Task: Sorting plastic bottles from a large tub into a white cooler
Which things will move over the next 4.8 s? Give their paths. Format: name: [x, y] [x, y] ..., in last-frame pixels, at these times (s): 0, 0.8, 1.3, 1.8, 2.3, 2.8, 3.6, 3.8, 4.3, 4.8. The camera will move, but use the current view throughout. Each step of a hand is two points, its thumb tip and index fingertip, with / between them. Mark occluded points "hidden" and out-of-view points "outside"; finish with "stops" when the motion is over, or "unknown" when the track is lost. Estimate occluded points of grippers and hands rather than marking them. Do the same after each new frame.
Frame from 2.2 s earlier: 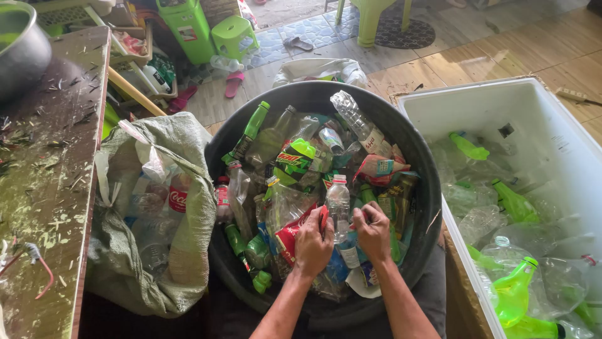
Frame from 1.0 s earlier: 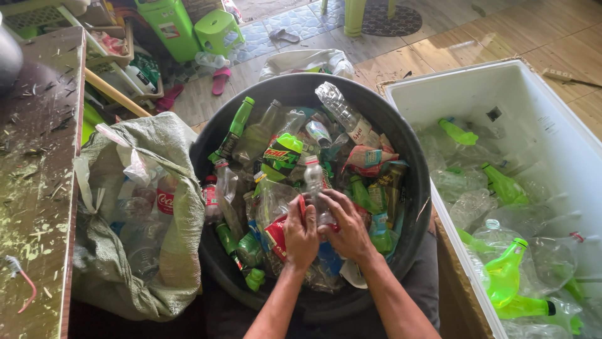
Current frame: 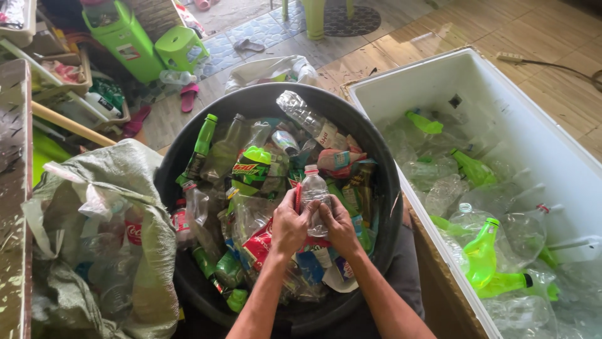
red utility knife: [298, 197] [318, 176] [330, 176] [387, 196] [454, 233] [454, 243] [464, 234] [414, 193] [356, 173] [340, 164]
small clear bottle with red neck ring: [315, 200] [329, 195] [350, 182] [408, 210] [471, 246] [462, 254] hidden hidden hidden hidden
left hand: [323, 201]/[313, 190] [342, 184]/[332, 184] [345, 179]/[345, 179] [401, 202]/[400, 201] [462, 244]/[459, 238] [456, 257]/[455, 247] [472, 245]/[470, 244] [419, 204]/[424, 192] [360, 180]/[351, 175] [364, 175]/[351, 163]
right hand: [318, 203]/[311, 199] [332, 198]/[330, 199] [360, 190]/[352, 188] [414, 217]/[403, 219] [473, 260]/[476, 251] [461, 267]/[473, 260] [486, 265]/[485, 258] [457, 258]/[455, 257] [375, 210]/[379, 188] [357, 200]/[374, 179]

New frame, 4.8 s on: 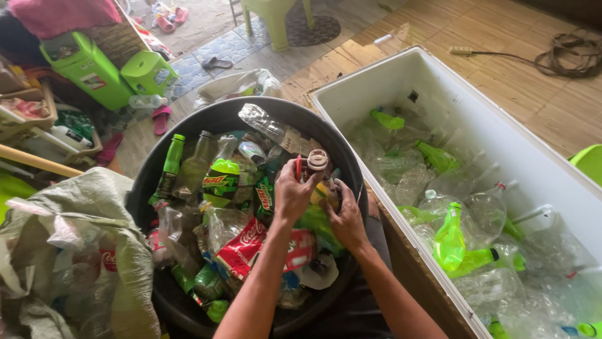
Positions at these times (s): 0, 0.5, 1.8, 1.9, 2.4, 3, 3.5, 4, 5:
red utility knife: [299, 169] [291, 203] [273, 245] [275, 254] [261, 230] [268, 235] [293, 193] hidden hidden
flattened Cacaolat bottle with yellow label: [321, 182] [320, 187] [325, 190] [321, 193] [303, 204] [307, 201] [312, 202] [320, 205] [322, 206]
left hand: [323, 176]/[310, 166] [311, 212]/[298, 194] [252, 219]/[300, 231] [258, 223]/[301, 235] [283, 233]/[278, 225] [290, 235]/[282, 229] [297, 199]/[300, 193] [320, 174]/[317, 180] [330, 179]/[317, 175]
right hand: [319, 202]/[335, 179] [329, 187]/[333, 177] [343, 190]/[334, 184] [339, 192]/[330, 188] [324, 192]/[320, 181] [326, 189]/[323, 172] [318, 185]/[322, 174] [325, 187]/[329, 174] [336, 184]/[324, 177]

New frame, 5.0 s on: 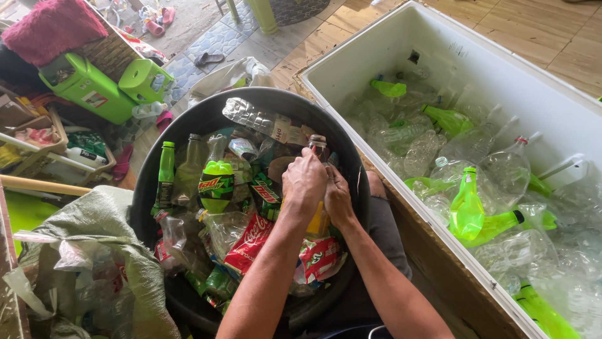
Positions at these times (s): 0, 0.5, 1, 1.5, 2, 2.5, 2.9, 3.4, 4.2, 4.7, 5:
red utility knife: hidden hidden [305, 161] [304, 165] [303, 168] [305, 173] [305, 176] [305, 180] [302, 192] [296, 189] [298, 186]
flattened Cacaolat bottle with yellow label: [321, 193] [320, 196] [317, 194] [317, 194] [317, 195] [318, 194] [318, 194] [317, 194] [313, 191] [312, 188] [309, 182]
left hand: [322, 165]/[309, 163] [314, 164]/[306, 171] [306, 168]/[303, 176] [305, 170]/[303, 179] [303, 177]/[301, 183] [303, 182]/[304, 188] [303, 185]/[303, 190] [303, 191]/[303, 196] [303, 203]/[302, 208] [297, 198]/[295, 201] [299, 194]/[299, 200]
right hand: [331, 168]/[318, 164] [323, 169]/[312, 163] [323, 169]/[311, 165] [321, 169]/[309, 166] [321, 167]/[307, 168] [326, 164]/[312, 173] [325, 163]/[312, 175] [325, 163]/[313, 175] [326, 165]/[315, 173] [311, 182]/[314, 171] [317, 172]/[315, 167]

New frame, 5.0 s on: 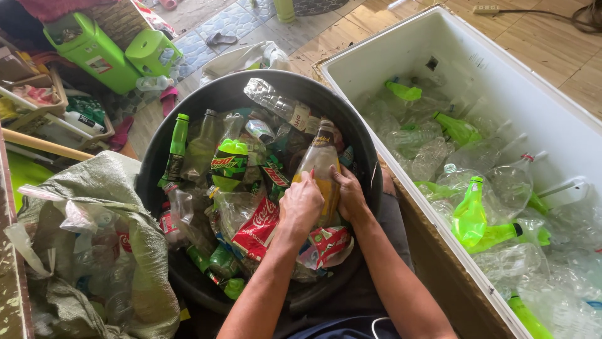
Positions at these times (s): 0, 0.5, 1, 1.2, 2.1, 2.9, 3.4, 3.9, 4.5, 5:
red utility knife: [311, 174] [316, 173] [316, 176] [316, 176] [314, 190] [307, 188] [309, 190] [310, 194] stops
left hand: [312, 182]/[310, 188] [316, 181]/[313, 185] [317, 184]/[314, 188] [316, 185]/[314, 189] [314, 200]/[312, 203] [308, 195]/[306, 199] [306, 196]/[308, 199] [307, 203]/[309, 207] stops
right hand: [330, 164]/[327, 159] [339, 161]/[333, 158] [340, 160]/[333, 157] [340, 160]/[333, 158] [340, 158]/[336, 159] [320, 175]/[323, 170] [327, 165]/[327, 168] stops

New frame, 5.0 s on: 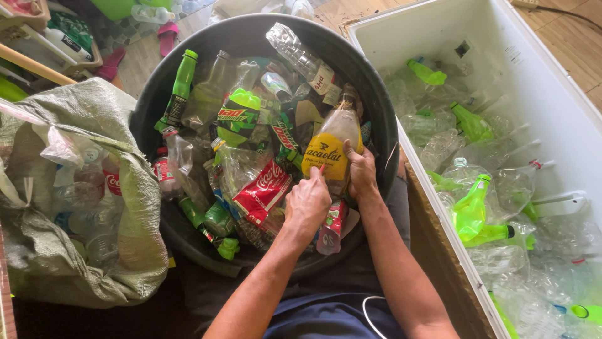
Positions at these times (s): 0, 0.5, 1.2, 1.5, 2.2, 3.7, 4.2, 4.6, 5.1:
red utility knife: [322, 170] [322, 177] [319, 190] [318, 193] [314, 204] [307, 213] [309, 210] [305, 198] [304, 210]
left hand: [319, 179]/[317, 182] [319, 186]/[317, 189] [315, 200]/[314, 201] [314, 205]/[313, 203] [310, 214]/[310, 211] [310, 219]/[303, 213] [309, 218]/[303, 199] [310, 201]/[309, 196] [315, 214]/[314, 216]
right hand: [346, 139]/[344, 144] [351, 136]/[349, 141] [349, 136]/[348, 142] [349, 136]/[347, 142] [347, 139]/[347, 145] [343, 147]/[348, 137] [342, 148]/[346, 137] [332, 145]/[344, 137] [338, 141]/[345, 139]

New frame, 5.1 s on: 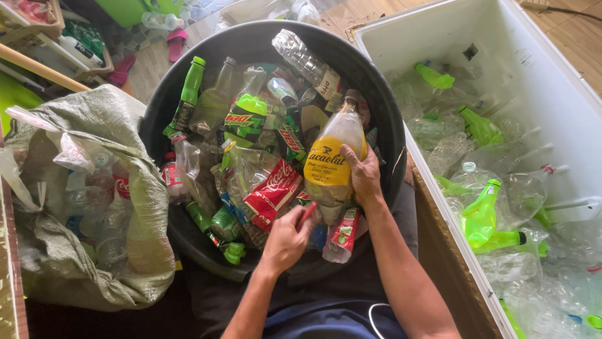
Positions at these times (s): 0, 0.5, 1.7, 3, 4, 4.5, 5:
red utility knife: [307, 214] [304, 156] [303, 157] [297, 168] [311, 182] [318, 194] [304, 186]
flattened Cacaolat bottle with yellow label: [335, 158] [327, 161] [325, 168] [322, 153] [324, 150] [328, 154] [324, 160]
left hand: [317, 218]/[317, 219] [334, 164]/[299, 142] [308, 162]/[302, 159] [305, 171]/[287, 153] [317, 185]/[291, 167] [333, 201]/[325, 170] [322, 188]/[303, 166]
right hand: [341, 144]/[347, 142] [325, 161]/[332, 148] [326, 157]/[330, 145] [309, 168]/[341, 133] [326, 157]/[346, 129] [338, 148]/[348, 130] [317, 167]/[341, 137]

